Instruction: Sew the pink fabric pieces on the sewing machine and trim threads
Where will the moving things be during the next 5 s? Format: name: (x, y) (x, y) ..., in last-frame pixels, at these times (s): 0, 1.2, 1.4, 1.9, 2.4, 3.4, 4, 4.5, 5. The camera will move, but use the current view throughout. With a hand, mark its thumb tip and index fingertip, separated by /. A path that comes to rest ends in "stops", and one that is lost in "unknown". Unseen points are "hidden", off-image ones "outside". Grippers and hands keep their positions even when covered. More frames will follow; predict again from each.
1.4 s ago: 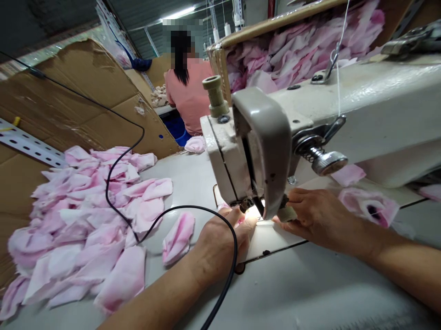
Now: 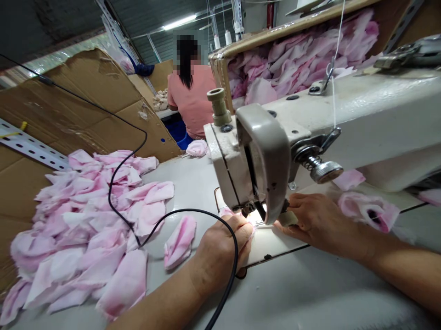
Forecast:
gathered pink fabric piece: (233, 215) (226, 212) (227, 212) (227, 212) (226, 214) (228, 210) (228, 210) (218, 211) (205, 184)
metal tweezers: (265, 225) (264, 223) (264, 220) (265, 218) hidden hidden hidden (264, 213) (260, 216)
left hand: (251, 236)/(258, 235) (249, 237)/(260, 226) (248, 237)/(259, 227) (248, 240)/(259, 225) (246, 239)/(259, 224) (240, 252)/(256, 222) (240, 253)/(255, 226) (242, 242)/(240, 225) (218, 222)/(227, 216)
right hand: (277, 219)/(287, 229) (279, 218)/(285, 227) (278, 215)/(283, 224) (283, 215)/(285, 223) (277, 212)/(276, 214) (278, 206)/(275, 210) (282, 208)/(282, 215) (279, 216)/(286, 219) (273, 222)/(275, 219)

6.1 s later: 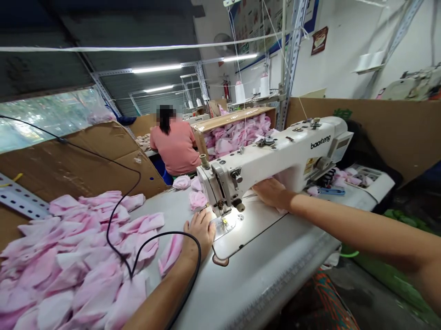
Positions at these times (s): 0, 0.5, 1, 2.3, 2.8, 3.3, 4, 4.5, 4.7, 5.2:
metal tweezers: (248, 229) (269, 242) (252, 243) (244, 287) (249, 269) (250, 280) (252, 279) (256, 274) (257, 287) (257, 291)
pink and white fabric piece: hidden (258, 240) (239, 259) (228, 259) (230, 259) (230, 261) (232, 259) (230, 259) (232, 263) (230, 267)
left hand: (211, 224)/(212, 218) (213, 226)/(215, 224) (236, 256)/(234, 253) (222, 274)/(229, 259) (223, 271)/(231, 262) (221, 262)/(227, 263) (223, 266)/(232, 266) (226, 269)/(233, 269) (228, 274)/(234, 270) (228, 279)/(233, 273)
right hand: (253, 193)/(251, 188) (272, 245)/(250, 238) (249, 249)/(233, 249) (245, 266)/(235, 266) (251, 260)/(233, 256) (250, 265)/(233, 261) (252, 268)/(233, 259) (250, 263)/(233, 258) (250, 269)/(229, 264) (248, 272)/(227, 268)

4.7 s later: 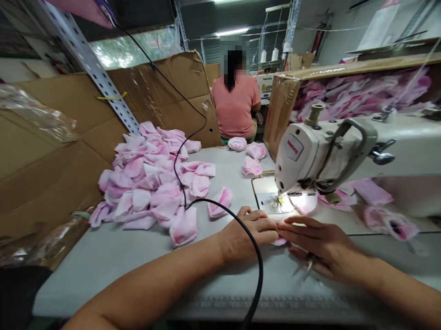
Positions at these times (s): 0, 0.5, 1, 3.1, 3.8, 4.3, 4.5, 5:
metal tweezers: (305, 269) (301, 271) (291, 261) (287, 249) (291, 257) (286, 244) (290, 245) (292, 244)
pink and white fabric piece: (278, 232) (272, 234) (270, 224) (274, 215) (272, 223) (276, 221) (276, 220) (281, 219)
folded pink fabric piece: (220, 204) (220, 204) (220, 204) (246, 193) (249, 207) (276, 198) (274, 199) (280, 195)
left hand: (272, 239)/(277, 239) (269, 243)/(274, 240) (256, 230)/(271, 219) (236, 194)/(240, 201) (242, 201)/(249, 203) (285, 215)/(280, 217) (280, 217)/(278, 216) (286, 213)/(284, 217)
right hand: (297, 248)/(277, 232) (291, 249)/(271, 234) (286, 247)/(271, 235) (285, 242)/(276, 230) (288, 246)/(276, 234) (283, 232)/(279, 227) (286, 231)/(284, 229) (287, 233)/(279, 226)

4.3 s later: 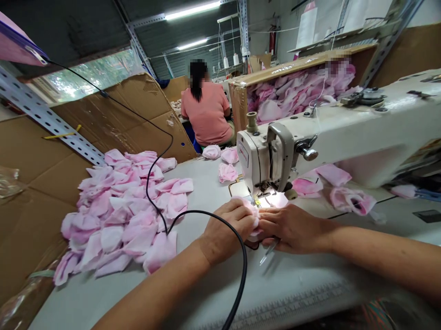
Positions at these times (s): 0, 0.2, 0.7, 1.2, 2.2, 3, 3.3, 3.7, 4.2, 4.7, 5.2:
metal tweezers: (269, 253) (272, 253) (273, 251) (276, 254) (275, 255) (275, 257) (274, 257) (275, 257) (278, 258) (277, 257) (279, 207)
right hand: (264, 241)/(261, 235) (266, 240)/(265, 236) (267, 240)/(260, 234) (267, 243)/(266, 235) (268, 244)/(269, 235) (268, 243)/(269, 237) (268, 244)/(269, 236) (268, 242)/(270, 236) (267, 240)/(268, 236) (267, 241)/(270, 238) (278, 208)/(281, 210)

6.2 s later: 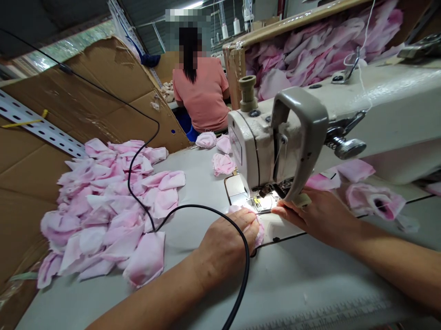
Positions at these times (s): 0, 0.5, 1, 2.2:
metal tweezers: (281, 205) (281, 205) (271, 205) (270, 200)
pink and white fabric piece: (258, 235) (259, 234) (260, 226) (260, 219)
left hand: (262, 237)/(265, 231) (262, 237)/(266, 228) (261, 226)/(263, 223) (261, 219)/(263, 212)
right hand: (277, 206)/(286, 209) (277, 205)/(289, 210) (283, 200)/(285, 200) (281, 195)/(287, 199)

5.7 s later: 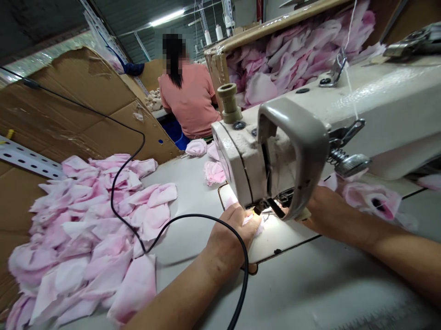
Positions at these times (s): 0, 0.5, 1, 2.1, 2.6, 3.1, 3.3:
metal tweezers: hidden hidden (272, 219) hidden hidden (262, 220) (260, 222)
pink and white fabric piece: hidden (259, 226) (259, 225) (266, 216) (264, 215) (254, 218) (252, 218)
folded pink fabric piece: hidden (247, 212) (245, 210) (236, 200) (235, 200) (241, 212) (240, 212)

